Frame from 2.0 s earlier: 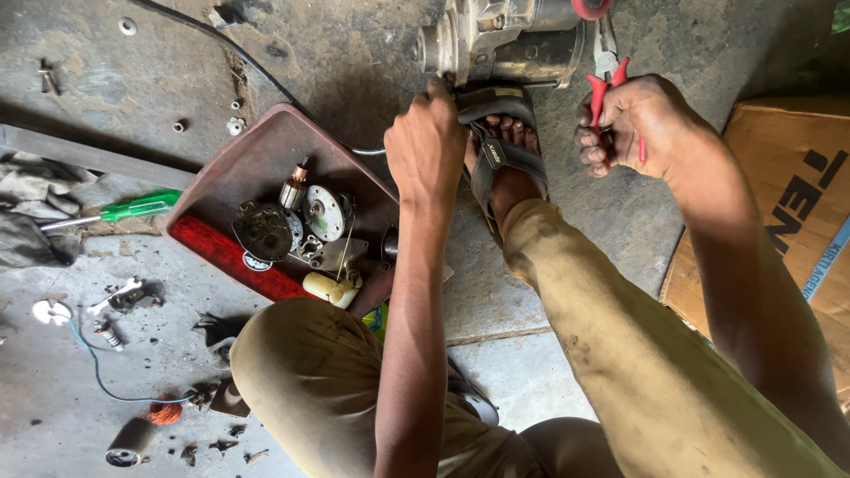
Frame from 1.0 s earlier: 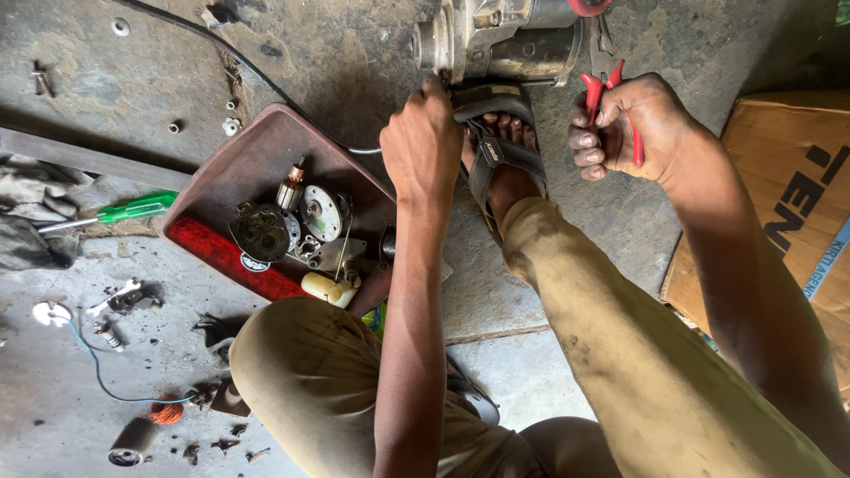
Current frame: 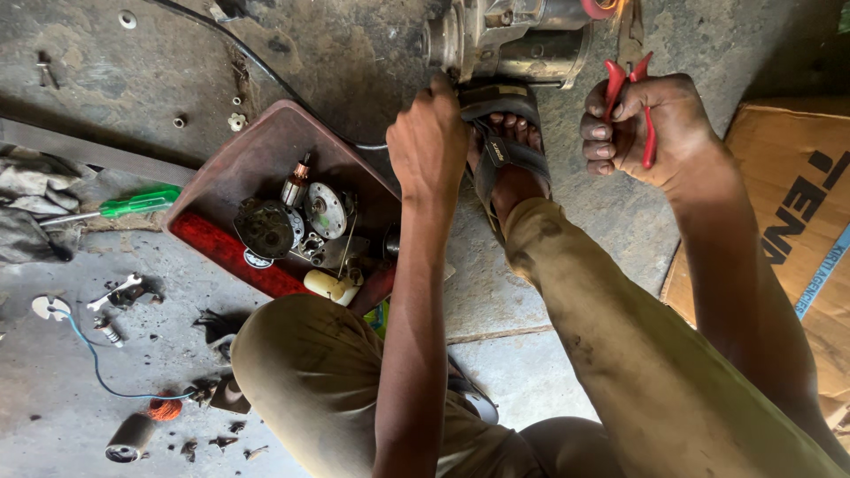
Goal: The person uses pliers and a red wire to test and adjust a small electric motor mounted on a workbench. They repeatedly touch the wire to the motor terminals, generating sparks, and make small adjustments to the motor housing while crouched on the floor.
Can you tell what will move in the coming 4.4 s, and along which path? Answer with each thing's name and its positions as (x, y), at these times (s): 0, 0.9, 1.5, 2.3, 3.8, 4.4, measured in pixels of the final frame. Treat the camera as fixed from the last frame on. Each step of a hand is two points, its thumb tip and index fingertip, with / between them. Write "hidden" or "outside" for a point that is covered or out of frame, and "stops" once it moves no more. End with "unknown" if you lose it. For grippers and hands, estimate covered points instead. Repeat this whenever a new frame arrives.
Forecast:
red-handled pliers: (630, 74) (620, 83) (601, 85) (619, 148) (571, 169) (552, 178)
red wire: (598, 9) (633, 4) (592, 15) (724, 54) outside (691, 32)
black cable: (244, 49) (245, 51) (239, 54) (244, 52) (114, 6) outside
left hand: (435, 107)/(434, 94) (428, 102)/(429, 91) (427, 108)/(427, 90) (436, 111)/(427, 90) (405, 151)/(418, 112) (396, 143)/(405, 107)
right hand: (629, 108)/(611, 112) (616, 116)/(598, 119) (599, 120)/(581, 125) (609, 173)/(590, 170) (556, 178)/(551, 182) (543, 180)/(536, 193)

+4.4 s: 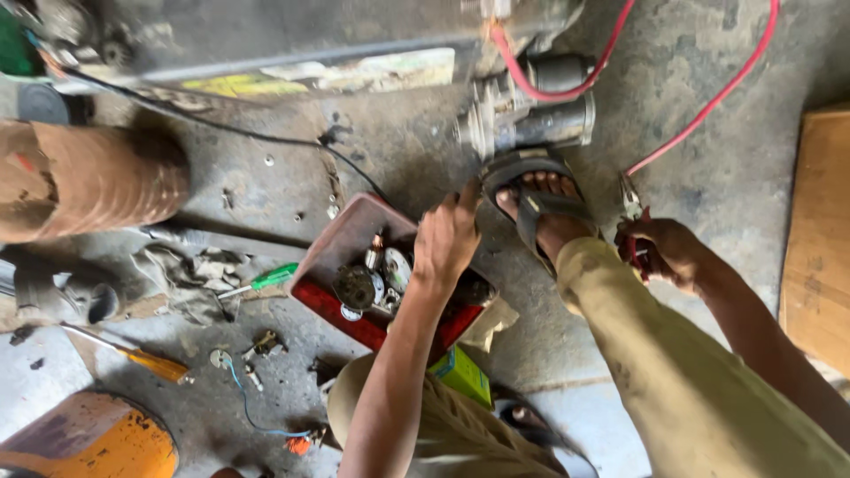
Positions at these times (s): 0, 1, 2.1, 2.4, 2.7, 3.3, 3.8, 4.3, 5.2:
red-handled pliers: (635, 219) (657, 230) (674, 170) (649, 120) (648, 114) (652, 112) (660, 110) stops
red wire: (760, 50) (765, 96) (787, 44) (706, 21) (674, 24) (660, 26) (666, 24) (661, 30) (655, 36)
black cable: (259, 135) (264, 143) (280, 149) (276, 147) (275, 146) (275, 146) (285, 145) stops
left hand: (466, 209)/(469, 177) (486, 189)/(475, 154) (498, 180)/(487, 173) (493, 181)/(476, 164) (496, 187)/(473, 159) (486, 173)/(479, 170) (496, 175)/(486, 173) (491, 172)/(491, 175) (495, 179)/(489, 175)
right hand: (625, 222)/(621, 236) (653, 227)/(644, 240) (685, 163)/(652, 192) (659, 108)/(626, 148) (659, 101)/(624, 144) (661, 101)/(636, 145) (663, 94)/(644, 141) (670, 92)/(654, 141) (670, 95)/(650, 146)

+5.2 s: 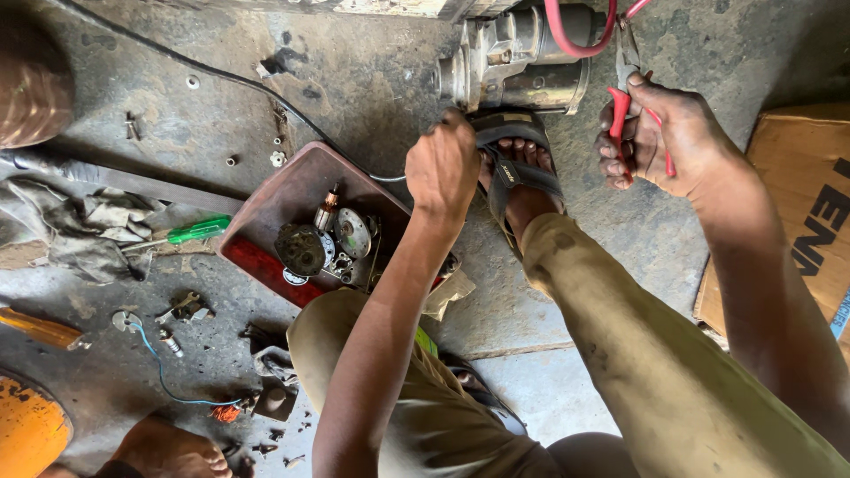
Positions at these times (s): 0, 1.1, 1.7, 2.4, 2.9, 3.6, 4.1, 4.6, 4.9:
red-handled pliers: (628, 88) (614, 99) (615, 100) (629, 94) (640, 140) (643, 173) (639, 144) (627, 137) (620, 137)
red wire: (637, 8) (632, 11) (638, 14) (652, 15) (719, 40) (758, 55) (724, 44) (695, 41) (691, 42)
black cable: (215, 72) (215, 73) (227, 74) (227, 72) (251, 67) (289, 64) (265, 59) stops
left hand: (454, 139)/(449, 134) (455, 145)/(439, 122) (460, 145)/(445, 122) (462, 144)/(446, 125) (469, 146)/(450, 119) (456, 131)/(449, 102) (446, 128)/(445, 109) (486, 149)/(452, 114) (456, 135)/(449, 109)
right hand: (640, 75)/(612, 124) (623, 83)/(597, 130) (621, 83)/(595, 130) (639, 81)/(607, 116) (633, 142)/(617, 161) (642, 171)/(623, 184) (643, 146)/(614, 156) (639, 131)/(607, 150) (636, 133)/(602, 150)

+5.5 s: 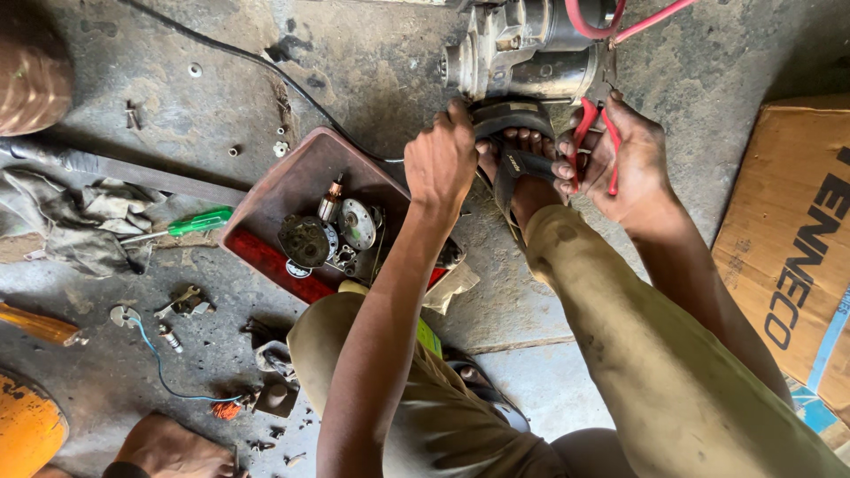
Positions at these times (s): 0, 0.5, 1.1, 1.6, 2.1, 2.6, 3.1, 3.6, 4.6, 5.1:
red-handled pliers: (600, 102) (600, 107) (617, 107) (604, 103) (610, 108) (602, 103) (605, 107) (607, 101) (612, 101) (603, 103)
red wire: (657, 17) (648, 21) (683, 26) (647, 22) (667, 27) (643, 24) (658, 31) (639, 24) (651, 24) (637, 22)
left hand: (453, 128)/(447, 110) (455, 131)/(449, 112) (458, 132)/(450, 113) (451, 129)/(449, 112) (451, 132)/(448, 111) (445, 128)/(445, 111) (446, 130)/(445, 111) (448, 129)/(447, 115) (459, 132)/(448, 121) (468, 142)/(449, 123)
right hand: (619, 96)/(576, 117) (619, 100)/(578, 130) (635, 97)/(598, 115) (617, 100)/(576, 125) (624, 98)/(590, 123) (615, 97)/(579, 122) (622, 99)/(586, 121) (620, 98)/(584, 120) (630, 97)/(593, 116) (614, 97)/(582, 127)

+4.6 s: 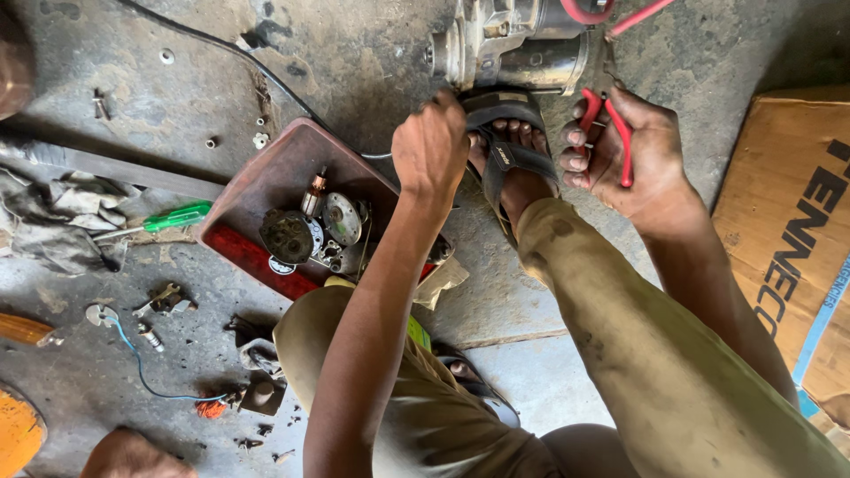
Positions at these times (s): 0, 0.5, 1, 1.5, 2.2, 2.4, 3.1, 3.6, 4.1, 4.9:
red-handled pliers: (603, 93) (594, 95) (619, 118) (619, 148) (626, 122) (642, 120) (599, 134) (565, 89) (561, 93) (579, 122)
red wire: (643, 13) (629, 11) (695, 27) outside outside outside outside outside outside (667, 10)
black cable: (243, 53) (242, 55) (242, 36) outside (284, 9) (290, 5) (189, 17) (167, 18) (166, 20) (153, 9)
left hand: (449, 124)/(437, 113) (458, 134)/(439, 115) (475, 137)/(446, 89) (459, 89)/(459, 92) (466, 82)/(466, 80) (473, 72)/(471, 71) (442, 104)/(439, 111) (441, 115)/(433, 117) (443, 116)/(429, 118) (421, 113)/(416, 109)
right hand: (622, 88)/(584, 108) (606, 89)/(574, 119) (625, 109)/(610, 130) (615, 141)/(597, 151) (600, 115)/(588, 128) (611, 115)/(605, 121) (589, 136)/(580, 141) (565, 95)/(544, 113) (561, 96)/(541, 115) (571, 118)/(556, 133)

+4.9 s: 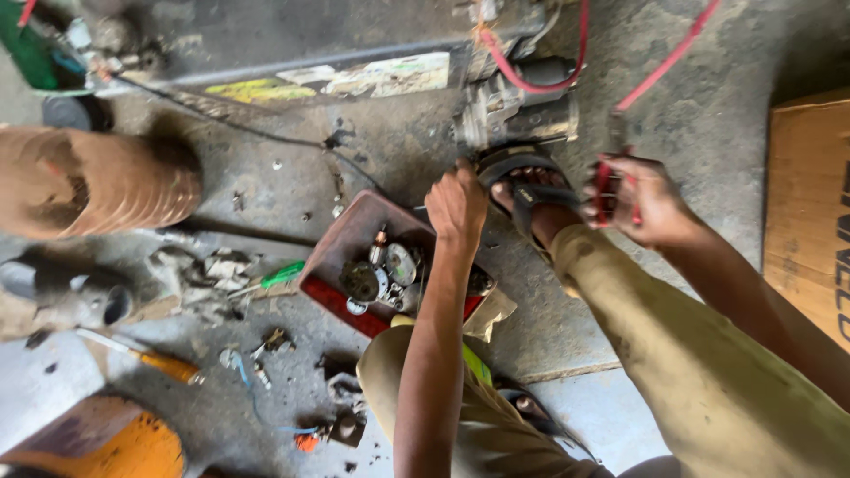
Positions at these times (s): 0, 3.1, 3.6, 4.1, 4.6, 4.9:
red-handled pliers: (616, 159) hidden hidden hidden (582, 123) (593, 272)
red wire: (677, 50) hidden hidden hidden (675, 210) (631, 86)
black cable: (266, 135) hidden hidden hidden (277, 119) (271, 112)
left hand: (468, 176)/(463, 173) (379, 33)/(378, 48) unknown

